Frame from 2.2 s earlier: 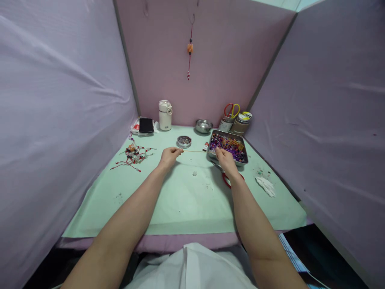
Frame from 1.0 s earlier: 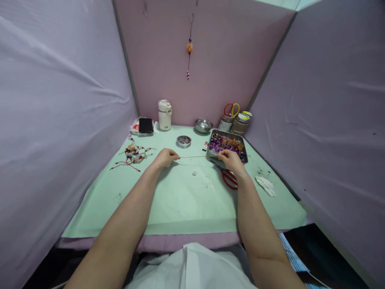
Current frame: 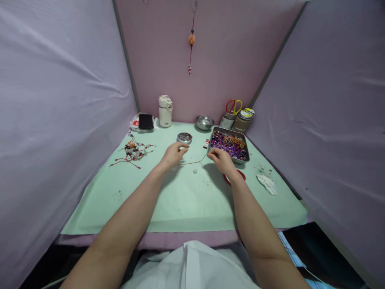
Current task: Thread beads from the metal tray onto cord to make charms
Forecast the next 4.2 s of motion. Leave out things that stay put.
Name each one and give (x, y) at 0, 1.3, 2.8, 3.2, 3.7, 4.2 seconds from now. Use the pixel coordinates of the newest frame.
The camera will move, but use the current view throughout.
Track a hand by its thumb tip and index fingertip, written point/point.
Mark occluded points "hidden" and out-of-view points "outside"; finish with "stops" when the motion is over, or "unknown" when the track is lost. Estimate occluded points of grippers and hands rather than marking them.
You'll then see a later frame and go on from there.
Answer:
thin brown cord: (197, 161) (199, 158) (192, 159) stops
left hand: (188, 151)/(189, 148) (199, 157)/(200, 159) (194, 154)/(195, 155) (194, 152)/(194, 154) stops

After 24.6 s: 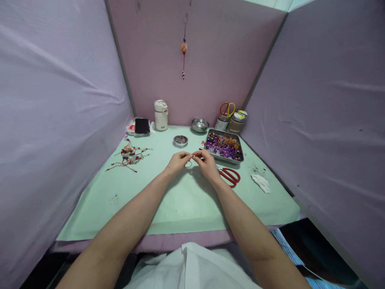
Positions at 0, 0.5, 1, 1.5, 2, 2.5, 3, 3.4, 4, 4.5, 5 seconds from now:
thin brown cord: (191, 163) (190, 162) (193, 151) (192, 159) (192, 159) (192, 158) (191, 166) (191, 166) (192, 164) stops
small red bead: (192, 155) (190, 155) (179, 156) (188, 159) (189, 157) hidden hidden hidden hidden hidden hidden
left hand: (193, 155)/(193, 158) (191, 153)/(190, 157) (182, 153)/(180, 158) (191, 156)/(189, 158) (189, 152)/(191, 156) (191, 157)/(192, 157) (190, 157)/(190, 159) (191, 159)/(191, 162) (194, 160)/(192, 162) (190, 157)/(186, 159) (189, 159)/(191, 161)
right hand: (194, 156)/(193, 156) (198, 154)/(196, 156) (219, 146)/(217, 147) (200, 153)/(198, 151) (194, 157)/(193, 159) (194, 157)/(194, 159) (194, 159)/(193, 161) (194, 159)/(194, 160) (194, 158)/(194, 159) (192, 160)/(191, 162) (194, 158)/(191, 159)

